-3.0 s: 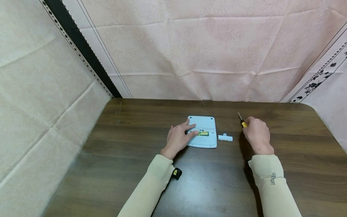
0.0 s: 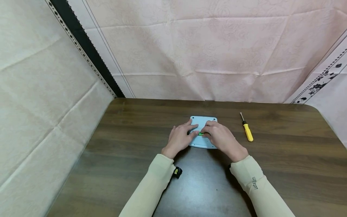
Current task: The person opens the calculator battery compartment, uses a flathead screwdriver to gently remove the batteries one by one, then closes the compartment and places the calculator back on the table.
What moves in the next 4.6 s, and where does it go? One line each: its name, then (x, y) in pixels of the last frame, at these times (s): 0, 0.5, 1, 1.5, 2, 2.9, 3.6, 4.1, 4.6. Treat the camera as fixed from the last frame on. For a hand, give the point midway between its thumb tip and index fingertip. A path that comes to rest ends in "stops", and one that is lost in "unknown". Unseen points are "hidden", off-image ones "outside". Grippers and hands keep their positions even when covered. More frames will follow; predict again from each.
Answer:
green battery: (202, 134) (201, 134) (202, 134) (202, 134) (211, 127) (222, 120) (224, 121) stops
right hand: (202, 135) (202, 135) (203, 135) (204, 135) (212, 128) (224, 121) (225, 122) stops

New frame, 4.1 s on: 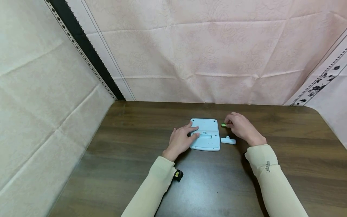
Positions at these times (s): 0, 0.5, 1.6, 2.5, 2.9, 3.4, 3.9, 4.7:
green battery: (224, 125) (225, 126) (227, 132) (225, 138) (225, 135) (226, 136) (227, 138) (224, 138)
right hand: (226, 125) (226, 126) (227, 126) (226, 137) (227, 136) (227, 136) (228, 137) (227, 144)

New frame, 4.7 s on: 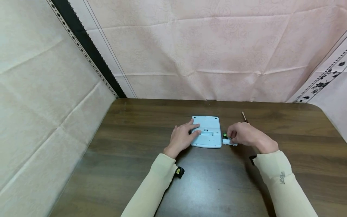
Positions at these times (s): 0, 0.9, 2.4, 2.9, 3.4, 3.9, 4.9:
light blue battery cover: (229, 142) (231, 146) (226, 141) (215, 133) (208, 133) stops
right hand: (229, 141) (231, 146) (226, 138) (215, 131) (208, 130) stops

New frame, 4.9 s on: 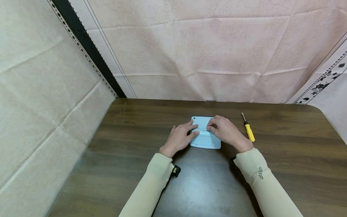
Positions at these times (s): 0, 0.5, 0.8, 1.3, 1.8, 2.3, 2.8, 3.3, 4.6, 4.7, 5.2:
light blue calculator: (205, 133) (205, 133) (205, 133) (205, 133) (205, 133) (205, 133) (202, 132) (203, 129) (203, 118) stops
right hand: (207, 129) (206, 129) (207, 129) (207, 129) (213, 127) (214, 128) (209, 128) (210, 123) (214, 118) stops

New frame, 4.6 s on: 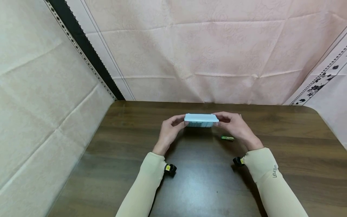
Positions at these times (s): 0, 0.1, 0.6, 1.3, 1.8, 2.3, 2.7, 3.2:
light blue calculator: (202, 120) (201, 120) (200, 121) (200, 122) (199, 124) (199, 126) (198, 127) (198, 129)

